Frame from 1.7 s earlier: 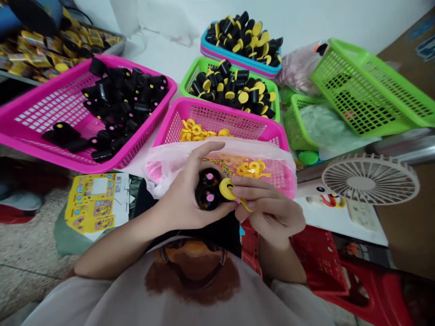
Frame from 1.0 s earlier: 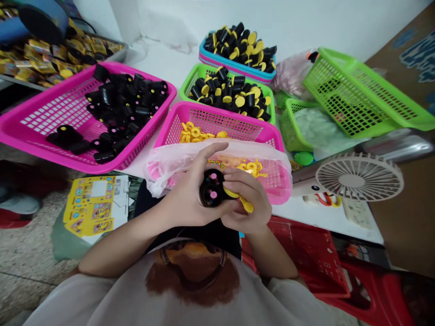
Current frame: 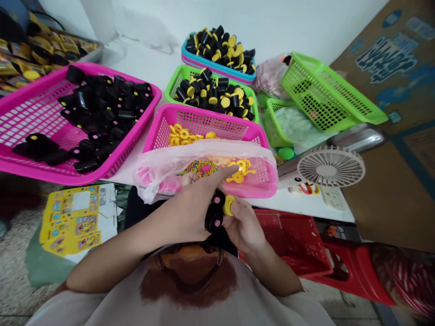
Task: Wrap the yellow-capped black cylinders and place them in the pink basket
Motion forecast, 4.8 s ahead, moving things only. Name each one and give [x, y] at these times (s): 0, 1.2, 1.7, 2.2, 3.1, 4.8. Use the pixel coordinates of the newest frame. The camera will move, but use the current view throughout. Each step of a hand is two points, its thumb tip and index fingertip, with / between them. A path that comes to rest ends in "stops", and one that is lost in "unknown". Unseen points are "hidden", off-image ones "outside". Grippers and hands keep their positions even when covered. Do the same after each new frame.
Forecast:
black cylinder cup with pink centre: [217, 200] [199, 168] [212, 194] [215, 194] [219, 197] hidden
black cylinder cup with pink centre: [215, 221] [186, 177] [197, 198] [199, 197] [205, 202] [181, 173]
yellow cap with tab: hidden [234, 171] [215, 188] [219, 189] [219, 197] hidden
left hand: [217, 217]/[239, 171] [210, 180]/[200, 142] [229, 209]/[213, 152] [233, 206]/[211, 148] [229, 210]/[221, 156] [197, 179]/[189, 170]
right hand: [227, 208]/[217, 202] [236, 170]/[231, 172] [229, 191]/[217, 191] [218, 206]/[218, 189] [217, 212]/[210, 191] [234, 181]/[232, 183]

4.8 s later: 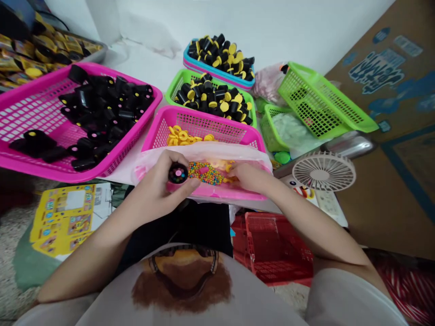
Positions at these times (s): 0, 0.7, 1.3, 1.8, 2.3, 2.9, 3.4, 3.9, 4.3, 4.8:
black cylinder cup with pink centre: [178, 173] [207, 197] [214, 231] [213, 239] [218, 238] [228, 129] hidden hidden hidden hidden
yellow cap with tab: hidden [209, 192] [218, 229] [215, 235] [222, 236] [233, 133] hidden hidden hidden hidden
left hand: [194, 179]/[186, 170] [217, 213]/[217, 179] [216, 216]/[220, 199] [207, 240]/[214, 209] [225, 249]/[229, 243] [230, 147]/[252, 108] [133, 134]/[127, 105] [105, 120]/[109, 105] [103, 111]/[101, 101] [146, 169]/[203, 185]
right hand: [231, 183]/[229, 185] [224, 208]/[216, 201] [215, 247]/[214, 232] [220, 260]/[218, 244] [209, 251]/[217, 202] [207, 284]/[201, 217] [208, 263]/[198, 226] [206, 223]/[213, 197] [196, 247]/[183, 240] [186, 216]/[200, 179]

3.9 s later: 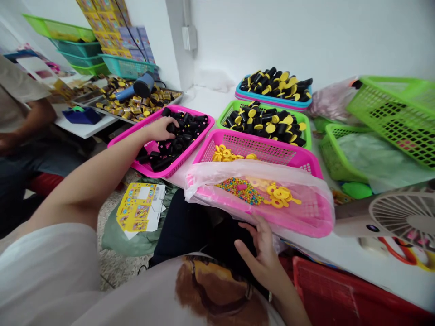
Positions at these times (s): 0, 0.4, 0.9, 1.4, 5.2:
black cylinder cup with yellow centre: hidden hidden [232, 209] [260, 221] [218, 166]
black cylinder cup with pink centre: hidden hidden [212, 187] [233, 192] [205, 154]
black cylinder cup with pink centre: hidden hidden [195, 211] [219, 216] [201, 169]
left hand: [175, 139]/[178, 129] [176, 133]/[176, 126] [202, 170]/[239, 194] [227, 181]/[242, 193] [221, 174]/[217, 160]
right hand: [238, 241]/[249, 215] [224, 260]/[214, 249] [220, 221]/[238, 189] [244, 220]/[260, 202] [223, 187]/[214, 187]

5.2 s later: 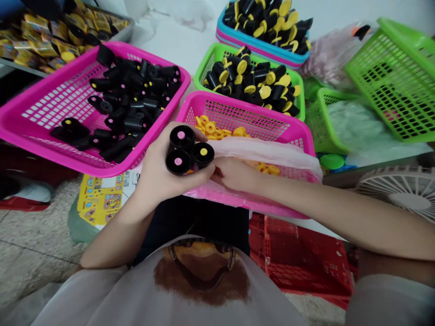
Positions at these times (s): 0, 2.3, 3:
black cylinder cup with yellow centre: [203, 154] [211, 150] [249, 181]
black cylinder cup with pink centre: [182, 138] [191, 136] [234, 162]
black cylinder cup with pink centre: [178, 161] [189, 158] [228, 182]
left hand: [208, 165]/[202, 146] [215, 162]/[204, 141] [242, 191]/[241, 169]

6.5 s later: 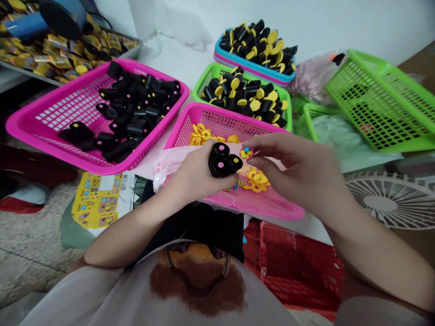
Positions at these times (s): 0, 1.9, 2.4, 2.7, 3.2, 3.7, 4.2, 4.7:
black cylinder cup with yellow centre: [235, 163] [202, 169] [196, 166] [196, 164] [197, 165] [216, 173] [217, 185] [222, 186]
black cylinder cup with pink centre: [220, 150] [185, 156] [177, 155] [177, 153] [177, 154] [197, 160] [203, 168] [207, 169]
black cylinder cup with pink centre: [220, 166] [185, 175] [177, 175] [175, 173] [176, 174] [192, 179] [194, 188] [203, 189]
yellow cap with tab: hidden hidden hidden hidden [262, 187] [227, 168] [221, 183] [222, 184]
left hand: [233, 175]/[223, 158] [211, 187]/[195, 168] [202, 183]/[188, 163] [202, 180]/[189, 157] [201, 180]/[188, 157] [225, 191]/[209, 167] [223, 199]/[216, 175] [245, 218]/[225, 192]

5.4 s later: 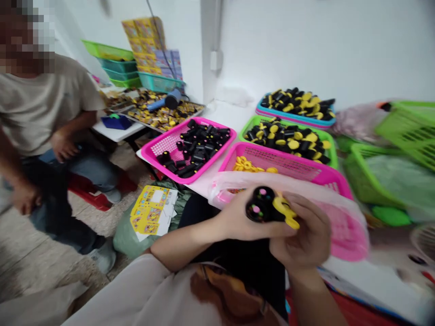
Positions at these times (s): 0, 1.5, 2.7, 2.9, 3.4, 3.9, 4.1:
black cylinder cup with pink centre: [263, 196] [250, 210] [270, 219] [274, 220] [264, 212] [268, 209] [276, 212]
black cylinder cup with pink centre: [256, 211] [233, 216] [253, 220] [252, 219] [247, 212] [247, 209] [248, 214]
yellow cap with tab: hidden hidden [302, 207] [284, 210] [270, 208] [272, 203] [277, 206]
left hand: [314, 248]/[285, 214] [257, 222]/[257, 210] [281, 233]/[268, 215] [286, 233]/[274, 217] [279, 222]/[273, 208] [285, 222]/[258, 180] [286, 224]/[261, 181]
right hand: [274, 220]/[283, 203] [306, 133]/[310, 126] [311, 214]/[305, 206] [293, 224]/[281, 207] [272, 226]/[269, 201] [272, 218]/[278, 196] [265, 223]/[286, 204]

